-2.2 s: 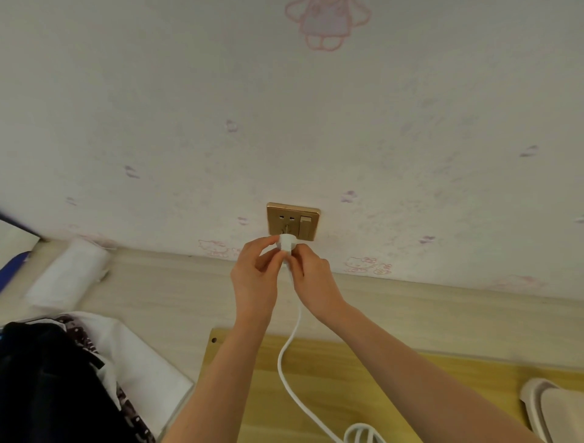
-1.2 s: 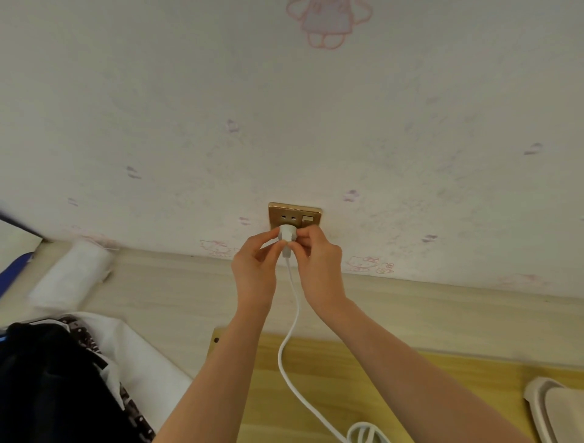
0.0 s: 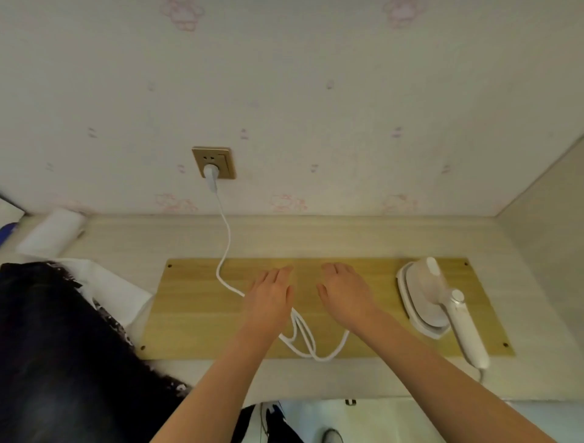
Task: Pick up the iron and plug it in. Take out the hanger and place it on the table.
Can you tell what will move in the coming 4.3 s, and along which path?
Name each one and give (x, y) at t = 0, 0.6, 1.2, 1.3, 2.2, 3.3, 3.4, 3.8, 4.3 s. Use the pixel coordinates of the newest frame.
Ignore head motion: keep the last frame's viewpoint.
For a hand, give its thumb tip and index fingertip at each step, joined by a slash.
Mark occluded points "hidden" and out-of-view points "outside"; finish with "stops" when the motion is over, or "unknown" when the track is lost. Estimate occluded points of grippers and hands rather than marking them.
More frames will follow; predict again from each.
left hand: (290, 289)/(290, 272) (366, 431)/(363, 387) outside outside unknown
right hand: (319, 281)/(324, 265) outside/(397, 403) outside outside unknown

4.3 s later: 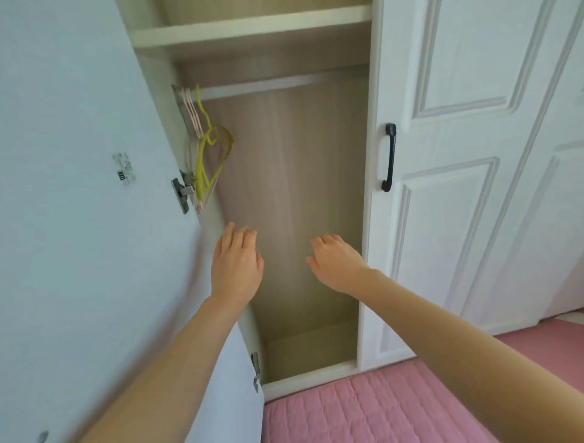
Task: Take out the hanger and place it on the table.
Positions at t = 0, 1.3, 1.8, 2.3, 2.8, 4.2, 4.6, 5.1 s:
bunch of yellow and pink hangers: (206, 163) (224, 161) (227, 162) (232, 157) (245, 146) (322, 331) (313, 376) outside
left hand: (254, 259)/(249, 238) (219, 157)/(219, 162) (216, 161)/(221, 159) (215, 145)/(223, 141) (236, 128)/(235, 125) (317, 316)/(322, 312) (301, 351)/(307, 349) (279, 426)/(284, 417)
right hand: (311, 254)/(314, 243) (233, 140)/(238, 157) (222, 158)/(225, 163) (237, 151)/(235, 155) (253, 143)/(250, 146) (341, 337)/(341, 355) (330, 396)/(332, 423) outside

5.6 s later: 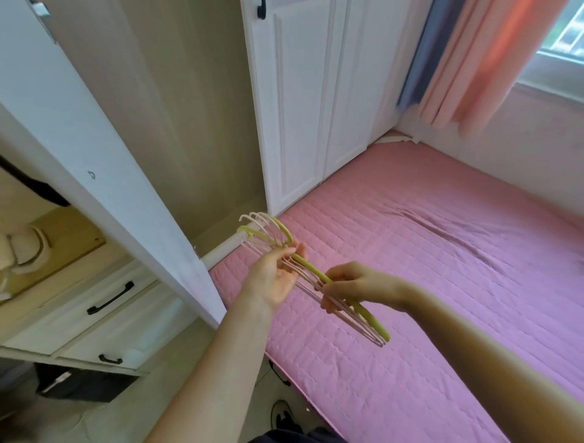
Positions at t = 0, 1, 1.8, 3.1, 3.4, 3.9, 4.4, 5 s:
bunch of yellow and pink hangers: (308, 276) (335, 371) (198, 230) (311, 118) (339, 87) (326, 49) (282, 21) (262, 18)
white wardrobe door with black handle: (87, 151) (87, 151) (87, 151) (124, 36) (153, 25) (165, 19) outside outside
left hand: (298, 251)/(297, 242) (309, 350)/(298, 324) (36, 248)/(42, 226) (199, 90)/(193, 94) (257, 59)/(247, 64) (257, 36)/(268, 29) (169, 30)/outside (167, 25)/outside
right hand: (323, 288)/(321, 297) (320, 368)/(332, 391) (138, 252)/(165, 278) (243, 154)/(243, 152) (279, 114)/(281, 107) (294, 62)/(281, 67) (253, 41)/(244, 51) (232, 42)/(230, 59)

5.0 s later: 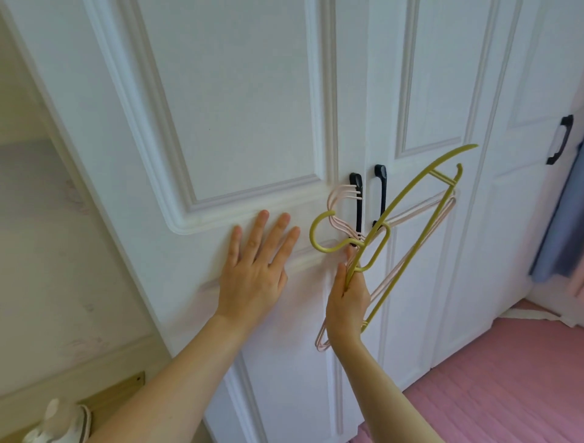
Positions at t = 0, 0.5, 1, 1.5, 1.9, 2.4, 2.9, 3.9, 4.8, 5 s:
bunch of yellow and pink hangers: (385, 245) (373, 241) (377, 243) (354, 357) outside outside outside (114, 405) (146, 372) (155, 376)
white wardrobe door with black handle: (255, 224) (256, 221) (260, 226) (262, 259) (262, 259) (262, 259) (262, 259) (262, 259) hidden hidden
left hand: (276, 256)/(292, 222) (277, 257)/(292, 220) (273, 275)/(298, 229) (339, 373)/(303, 278) outside outside outside (81, 360)/(103, 363) (103, 391)/(101, 388) (110, 401)/(108, 396)
right hand: (344, 265)/(340, 287) (338, 260)/(332, 261) (350, 266)/(343, 270) (327, 379)/(313, 372) outside outside outside (128, 420)/(116, 428) (156, 402)/(149, 410) (161, 406)/(159, 415)

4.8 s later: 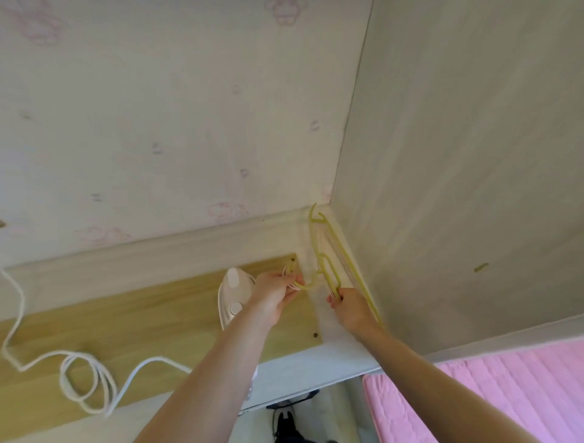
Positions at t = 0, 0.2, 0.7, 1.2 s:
left hand: (296, 281)/(301, 281) (295, 288)/(300, 287) (283, 294)/(289, 293) (290, 303)/(284, 288)
right hand: (336, 298)/(328, 303) (336, 300)/(331, 307) (335, 304)/(336, 312) (340, 310)/(337, 314)

